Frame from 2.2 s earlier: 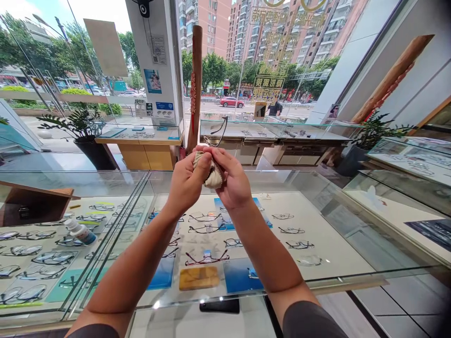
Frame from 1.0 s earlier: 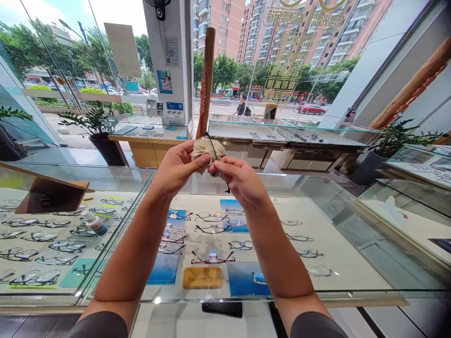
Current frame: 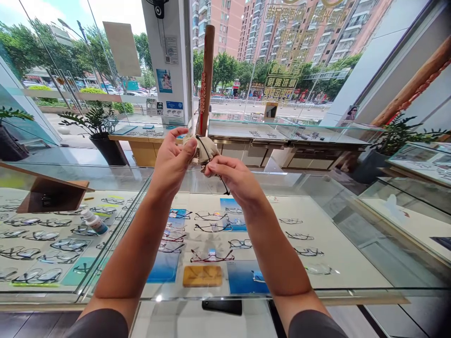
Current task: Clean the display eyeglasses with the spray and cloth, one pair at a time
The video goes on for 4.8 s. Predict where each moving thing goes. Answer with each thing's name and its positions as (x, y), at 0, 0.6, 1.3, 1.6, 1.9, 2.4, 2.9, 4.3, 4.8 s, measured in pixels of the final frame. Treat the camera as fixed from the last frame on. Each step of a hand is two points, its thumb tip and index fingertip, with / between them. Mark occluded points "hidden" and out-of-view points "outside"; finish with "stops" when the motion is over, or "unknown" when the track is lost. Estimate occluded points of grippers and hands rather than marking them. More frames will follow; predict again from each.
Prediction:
black half-rim eyeglasses: (209, 160) (214, 158) (208, 161) (213, 158) (202, 167) (216, 155) (215, 160) (211, 136) (216, 132)
beige cleaning cloth: (203, 150) (209, 150) (203, 151) (209, 149) (197, 152) (178, 152) (180, 157) (160, 151) (169, 148)
left hand: (198, 137)/(186, 132) (222, 152)/(215, 150) (201, 135)/(206, 154) (216, 150)/(213, 149) (201, 136)/(199, 155) (167, 121)/(175, 132) (198, 159)/(202, 134) (204, 151)/(177, 121) (207, 145)/(175, 123)
right hand: (207, 164)/(209, 175) (215, 157)/(215, 170) (203, 164)/(206, 178) (214, 158)/(216, 171) (199, 170)/(199, 181) (223, 153)/(222, 165) (228, 160)/(229, 175) (232, 155)/(250, 128) (237, 149)/(260, 124)

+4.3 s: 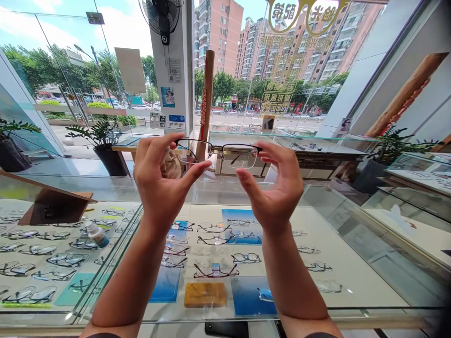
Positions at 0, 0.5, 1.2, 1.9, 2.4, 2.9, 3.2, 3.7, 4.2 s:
beige cleaning cloth: (171, 164) (178, 161) (180, 161) (187, 159) (183, 162) (183, 164) (183, 161) (185, 163) (181, 164)
left hand: (211, 164)/(188, 138) (214, 159)/(184, 139) (209, 155)/(189, 141) (210, 157)/(191, 143) (214, 158)/(186, 144) (212, 159)/(186, 143) stops
right hand: (237, 169)/(253, 144) (242, 163)/(261, 140) (245, 160)/(259, 139) (242, 162)/(259, 141) (240, 159)/(251, 141) (241, 160)/(250, 139) (241, 161)/(255, 137) (235, 165)/(252, 139) (236, 163)/(252, 137)

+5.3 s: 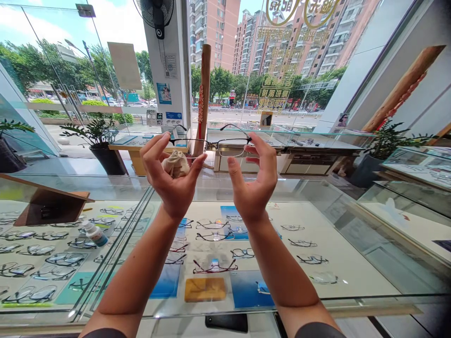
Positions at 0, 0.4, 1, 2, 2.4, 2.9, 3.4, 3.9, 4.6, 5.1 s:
black half-rim eyeglasses: (211, 145) (210, 143) (214, 146) (216, 148) (216, 148) (214, 150) (216, 166) (219, 164) (217, 159) (224, 214)
beige cleaning cloth: (176, 165) (176, 160) (181, 158) (181, 166) (180, 162) (180, 158) (187, 163) (190, 164) (193, 170) (213, 205)
left hand: (207, 158)/(168, 138) (205, 154)/(172, 135) (206, 154)/(182, 134) (212, 161)/(179, 140) (208, 156)/(180, 133) (209, 158)/(179, 132) (216, 180)/(198, 140) (218, 172)/(201, 135) (219, 165)/(212, 168) (213, 211)/(213, 215)
right hand: (232, 160)/(248, 132) (235, 160)/(246, 135) (251, 160)/(252, 145) (257, 150)/(254, 147) (255, 150)/(251, 148) (246, 150)/(245, 150) (226, 166)/(226, 167) (222, 166)/(223, 168) (218, 170)/(214, 171) (251, 165)/(249, 166)

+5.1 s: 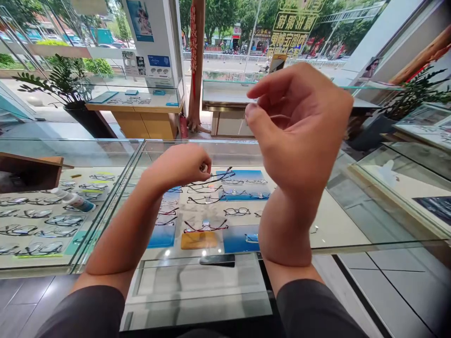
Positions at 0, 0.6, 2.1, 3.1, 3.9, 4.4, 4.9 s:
black half-rim eyeglasses: (214, 178) (210, 211) (205, 214) stops
beige cleaning cloth: (203, 168) hidden hidden (185, 161) (184, 160) (177, 165) (178, 157)
thin dark-framed eyeglasses: (204, 200) hidden hidden (202, 156) (204, 155) (187, 148) (195, 150)
left hand: (203, 175)/(203, 179) (204, 207)/(207, 207) unknown
right hand: (251, 107)/(248, 106) (250, 105)/(247, 116) (192, 151)/(180, 149) (205, 161)/(205, 162) (207, 158)/(211, 161) (214, 156)/(215, 161) (200, 168)/(196, 151)

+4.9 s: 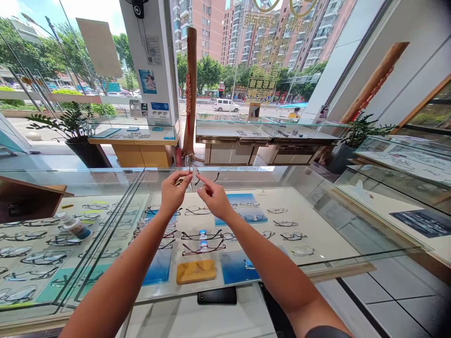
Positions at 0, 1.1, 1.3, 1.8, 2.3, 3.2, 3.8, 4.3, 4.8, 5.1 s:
beige cleaning cloth: (179, 181) hidden hidden hidden hidden (140, 189) (174, 206) (165, 211) hidden hidden
thin dark-framed eyeglasses: (194, 175) (201, 180) (201, 182) (209, 177) (208, 179) (213, 174) (205, 181) (200, 186) (192, 194) (191, 193)
small spray bottle: (75, 226) (75, 226) (75, 226) (75, 226) (75, 226) (130, 166) (167, 182) (158, 189) (173, 190) (174, 190)
left hand: (192, 176)/(191, 176) (201, 182)/(199, 183) (202, 181)/(201, 182) (147, 209)/(160, 200) (49, 240)/(55, 226) (142, 162)/(137, 160) (176, 185)/(171, 179) (152, 164)/(168, 189) (179, 178)/(177, 201) (179, 177)/(178, 200)
right hand: (198, 190)/(194, 176) (195, 190)/(194, 180) (196, 189)/(193, 181) (203, 183)/(202, 175) (202, 185)/(201, 177) (204, 182)/(202, 177) (199, 186)/(196, 184) (195, 190)/(192, 192) (187, 199)/(184, 206) (187, 200)/(183, 207)

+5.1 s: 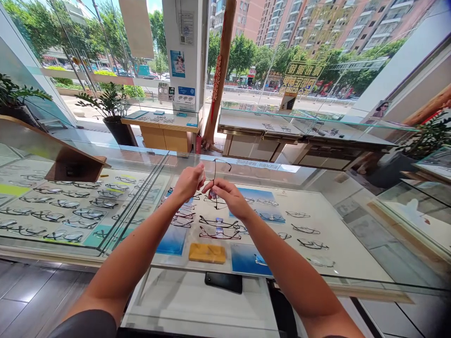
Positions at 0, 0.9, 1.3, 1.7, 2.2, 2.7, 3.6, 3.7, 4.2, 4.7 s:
beige cleaning cloth: hidden (174, 184) hidden hidden hidden (201, 179) (220, 180) (219, 182) (210, 185) (210, 180)
thin dark-framed eyeglasses: (216, 180) (228, 175) (228, 176) (227, 176) (229, 175) (230, 174) (238, 169) (238, 169) (240, 171) (234, 174)
small spray bottle: (201, 175) (178, 158) (160, 158) (164, 167) stops
left hand: (204, 163)/(200, 185) (185, 159)/(183, 162) (167, 162)/(163, 165) (170, 172)/(166, 172) (158, 149)/(152, 158) (191, 170)/(191, 152) (225, 182)/(219, 174) (227, 182)/(221, 175) (219, 174)/(212, 177) (216, 168)/(208, 170)
right hand: (212, 186)/(206, 192) (227, 172)/(221, 175) (227, 172)/(221, 176) (226, 173)/(221, 176) (228, 171)/(222, 175) (228, 173)/(222, 177) (242, 166)/(235, 170) (241, 166)/(235, 170) (243, 164)/(235, 169) (233, 168)/(227, 171)

